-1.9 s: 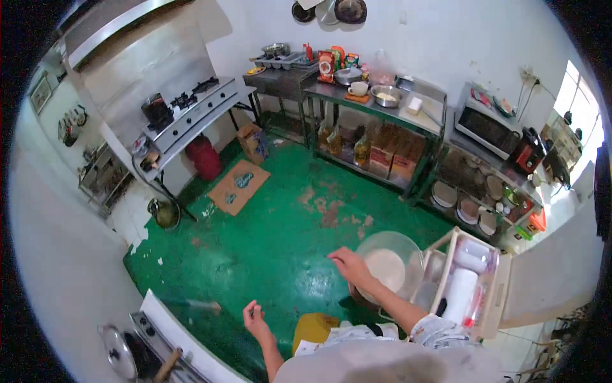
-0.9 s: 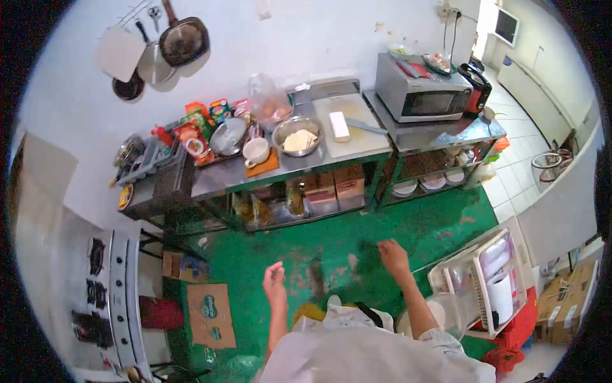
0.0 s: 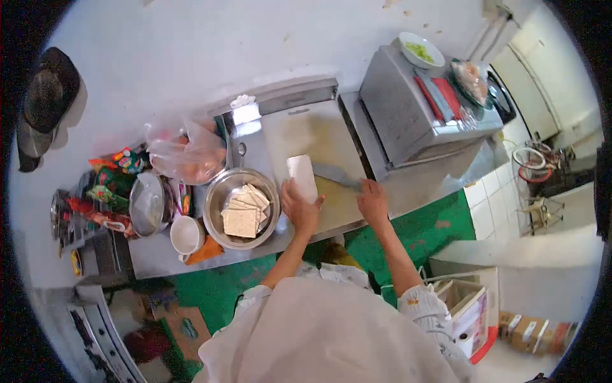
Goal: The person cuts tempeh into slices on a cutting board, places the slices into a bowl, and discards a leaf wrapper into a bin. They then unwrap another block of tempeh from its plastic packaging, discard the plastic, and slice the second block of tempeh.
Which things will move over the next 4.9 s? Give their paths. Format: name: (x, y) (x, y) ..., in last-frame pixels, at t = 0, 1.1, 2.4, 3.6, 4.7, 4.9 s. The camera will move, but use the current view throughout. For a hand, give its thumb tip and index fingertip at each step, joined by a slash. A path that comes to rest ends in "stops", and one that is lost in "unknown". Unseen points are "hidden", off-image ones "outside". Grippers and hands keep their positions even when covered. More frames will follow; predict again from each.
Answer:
kitchen knife: (342, 177) (361, 167) (324, 183) (323, 182) (323, 183) (322, 187)
white tempeh block: (302, 179) (324, 181) (314, 181) stops
left hand: (321, 194)/(292, 176) (309, 176)/(317, 179) (316, 200)/(287, 188) stops
right hand: (360, 193)/(363, 180) (376, 182)/(372, 184) (351, 208)/(340, 190) (354, 207)/(339, 188) (350, 206)/(337, 188) (347, 208)/(335, 191)

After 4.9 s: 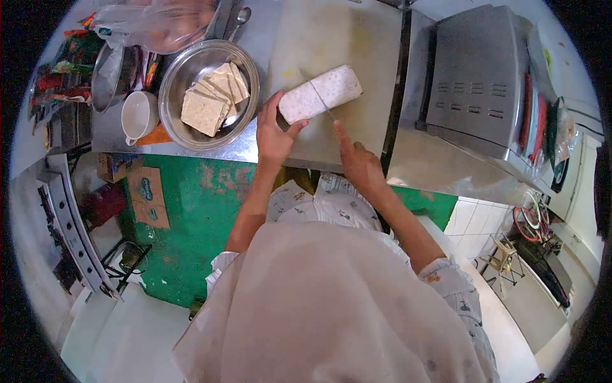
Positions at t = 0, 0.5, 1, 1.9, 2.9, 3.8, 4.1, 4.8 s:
kitchen knife: (326, 106) (338, 110) (403, 119) (371, 112) (371, 112) hidden hidden hidden
white tempeh block: (319, 95) (339, 86) (350, 77) (369, 73) (363, 309) outside outside outside
small green leaf scrap: hidden hidden (364, 84) (383, 67) (373, 345) hidden hidden outside
left hand: (308, 120)/(281, 90) (311, 119)/(282, 85) (350, 95)/(341, 53) (391, 93)/(351, 35) (345, 327)/(405, 285) (222, 382)/outside outside outside
right hand: (343, 150)/(340, 121) (355, 160)/(356, 130) (401, 161)/(415, 136) (399, 108)/(405, 88) (368, 346)/(376, 344) outside outside outside

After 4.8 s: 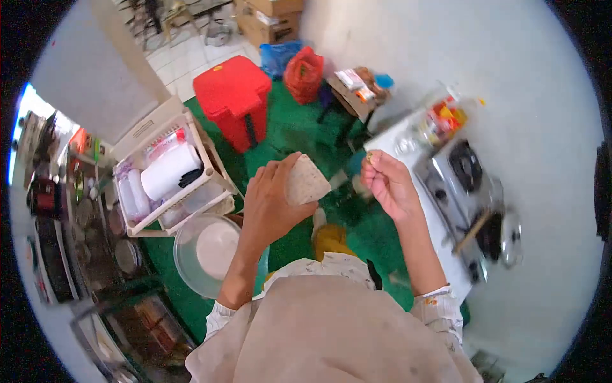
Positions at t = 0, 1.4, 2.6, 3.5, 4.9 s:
white tempeh block: (306, 180) (222, 16) (211, 15) (228, 13) (246, 11)
left hand: (309, 200)/(297, 153) (230, 15)/(209, 20) (216, 11)/(203, 21) (231, 9)/(224, 18) (245, 5)/(246, 18)
right hand: (375, 155)/(369, 154) (243, 2)/(243, 4) (191, 26)/(192, 26) (197, 36)/(198, 38) (180, 33)/(176, 35)

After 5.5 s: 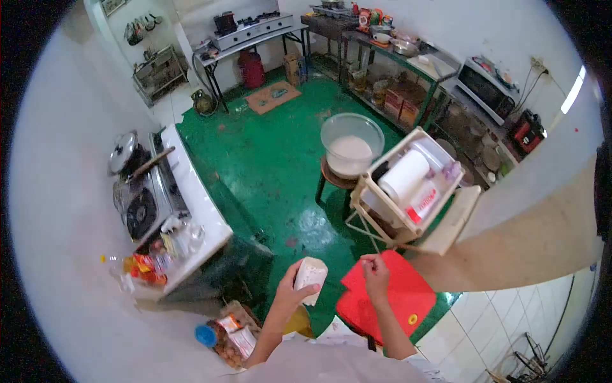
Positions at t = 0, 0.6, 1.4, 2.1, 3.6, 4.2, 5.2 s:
white tempeh block: (310, 280) (240, 157) (275, 48) (358, 31) (426, 51) (429, 58) (429, 60)
left hand: (320, 285)/(307, 258) (243, 154)/(242, 148) (276, 46)/(277, 47) (360, 29)/(362, 32) (428, 51)/(426, 50) (430, 62)/(430, 56) (429, 57)/(427, 59)
right hand: (364, 259)/(362, 256) (309, 167)/(308, 167) (313, 68)/(314, 69) (396, 51)/(398, 51) (438, 68)/(443, 69) (435, 68)/(438, 71) (427, 60)/(431, 58)

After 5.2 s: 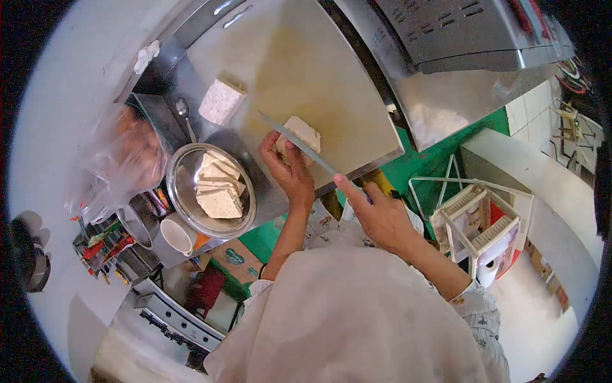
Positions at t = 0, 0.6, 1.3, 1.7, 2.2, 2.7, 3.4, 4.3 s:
kitchen knife: (311, 152) (311, 151) (325, 137) (332, 89) (327, 84) (327, 84) (327, 84) (338, 99)
right hand: (362, 206)/(339, 173) (362, 201)/(340, 171) (360, 190)/(353, 159) (354, 132)/(345, 114) (329, 139)/(322, 133) (327, 137)/(323, 130) (311, 77)/(314, 72) (362, 139)/(366, 117)

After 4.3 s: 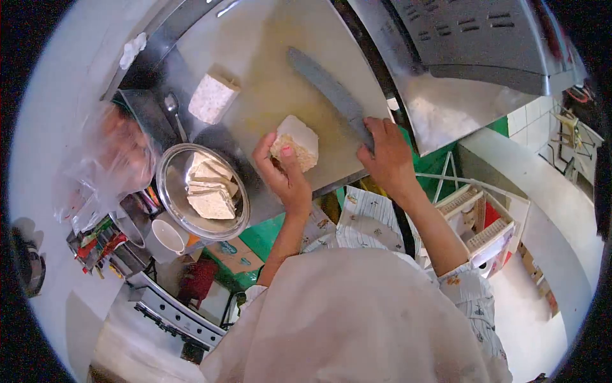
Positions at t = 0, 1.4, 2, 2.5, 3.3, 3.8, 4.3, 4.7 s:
kitchen knife: (339, 98) (308, 160) (308, 161) (306, 157) (305, 154) (305, 152) (304, 147) (318, 147)
right hand: (364, 143)/(370, 120) (362, 219)/(339, 188) (345, 233)/(336, 185) (357, 212)/(334, 181) (350, 203)/(330, 172) (346, 198)/(327, 168) (345, 189)/(326, 160) (346, 181)/(332, 154)

